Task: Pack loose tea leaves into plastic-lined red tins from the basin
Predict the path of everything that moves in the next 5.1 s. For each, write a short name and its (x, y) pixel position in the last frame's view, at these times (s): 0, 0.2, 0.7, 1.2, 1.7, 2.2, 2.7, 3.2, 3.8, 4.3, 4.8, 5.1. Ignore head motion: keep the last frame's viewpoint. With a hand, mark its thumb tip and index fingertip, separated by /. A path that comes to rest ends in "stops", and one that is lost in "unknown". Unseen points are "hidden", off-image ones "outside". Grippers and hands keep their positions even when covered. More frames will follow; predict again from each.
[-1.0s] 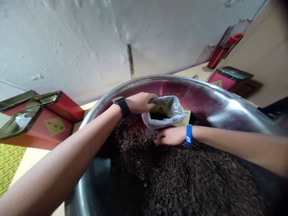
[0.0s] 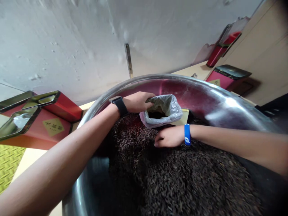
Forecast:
red tin lined with a plastic bag: (162, 110) (162, 110) (161, 110) (162, 110) (161, 110) (161, 110) (162, 110) (157, 114) (161, 112) (162, 113) (162, 116) (162, 117)
left hand: (154, 105)/(157, 102) (153, 105)/(157, 102) (153, 105)/(157, 101) (153, 105)/(156, 102) (153, 105)/(155, 102) (152, 104)/(155, 102) (152, 104)/(156, 101) (153, 103)/(157, 100) (164, 101)/(162, 98) (162, 102)/(164, 102) (163, 102)/(168, 107) (163, 102)/(167, 109)

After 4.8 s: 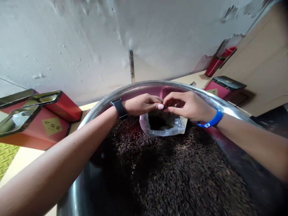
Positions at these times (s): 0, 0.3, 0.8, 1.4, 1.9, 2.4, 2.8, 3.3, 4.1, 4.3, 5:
red tin lined with a plastic bag: (162, 122) (162, 123) (162, 124) (157, 117) (158, 117) (161, 116) stops
left hand: (163, 108)/(168, 113) (163, 109)/(167, 115) (163, 110)/(162, 120) (155, 113)/(163, 108) (153, 107)/(166, 97) (154, 108)/(161, 104) stops
right hand: (167, 110)/(163, 106) (167, 109)/(164, 110) (165, 113)/(163, 118) (168, 115)/(161, 116) (167, 108)/(160, 103) (169, 213)/(136, 161) (166, 203)/(147, 190) (152, 172)/(153, 171) outside/(153, 208) (158, 183)/(152, 177) outside/(163, 195)

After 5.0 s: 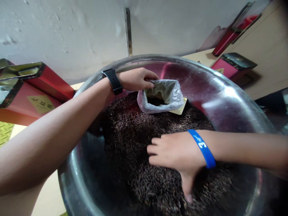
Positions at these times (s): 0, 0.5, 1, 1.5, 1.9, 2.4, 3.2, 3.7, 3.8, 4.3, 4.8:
red tin lined with a plastic bag: (161, 96) (158, 94) (161, 96) (161, 95) (160, 95) (160, 94) (160, 94) (161, 94) (160, 94) (153, 98) (160, 95)
right hand: (188, 201)/(157, 163) (154, 123)/(150, 116) (154, 155)/(148, 143) (184, 155)/(174, 130) (177, 166)/(153, 147) (156, 128)/(151, 127) (156, 136)/(154, 136) (173, 179)/(159, 160) (168, 175)/(160, 161) (157, 102)/(157, 97) (182, 196)/(149, 161)

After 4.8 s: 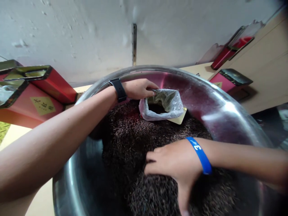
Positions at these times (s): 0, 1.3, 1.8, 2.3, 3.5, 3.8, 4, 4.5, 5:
red tin lined with a plastic bag: (162, 104) (161, 105) (161, 105) (149, 103) (161, 105) (153, 105) (160, 95) (161, 104) (161, 104)
right hand: (182, 215)/(147, 173) (120, 135)/(126, 113) (123, 190)/(116, 162) (146, 124)/(143, 114) (150, 181)/(147, 160) (154, 104)/(154, 96) (151, 126)/(149, 120) (198, 209)/(171, 157) (176, 166)/(172, 155)

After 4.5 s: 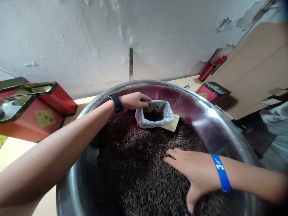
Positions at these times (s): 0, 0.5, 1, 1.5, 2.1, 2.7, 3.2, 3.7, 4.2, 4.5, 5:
red tin lined with a plastic bag: (155, 114) (155, 114) (155, 114) (155, 114) (148, 116) (155, 114) (155, 113) (156, 116) (156, 115) stops
left hand: (147, 106)/(153, 103) (148, 106)/(154, 103) (148, 106)/(154, 103) (147, 106)/(154, 103) (148, 106)/(156, 105) (148, 106)/(154, 103) (148, 108)/(156, 104) (148, 107)/(155, 104) (150, 104)/(156, 104) (143, 109)/(155, 102) (142, 108)/(153, 101)
right hand: (192, 211)/(167, 163) (169, 168)/(165, 159) (140, 154)/(141, 146) (147, 202)/(138, 171) (150, 117)/(148, 110) (148, 203)/(141, 163) (145, 151)/(144, 143) (139, 187)/(133, 162) (157, 202)/(146, 182) (161, 208)/(147, 183) (161, 208)/(156, 184)

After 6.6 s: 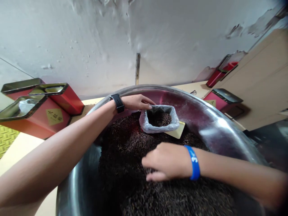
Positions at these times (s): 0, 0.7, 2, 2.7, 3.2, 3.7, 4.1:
red tin lined with a plastic bag: (159, 119) (160, 120) (154, 121) (160, 120) (160, 120) (150, 121) (160, 121)
right hand: (149, 178)/(150, 167) outside/(118, 201) (167, 120)/(160, 124) (147, 205)/(139, 173) outside/(149, 201) (152, 130)/(149, 126) (146, 212)/(136, 168)

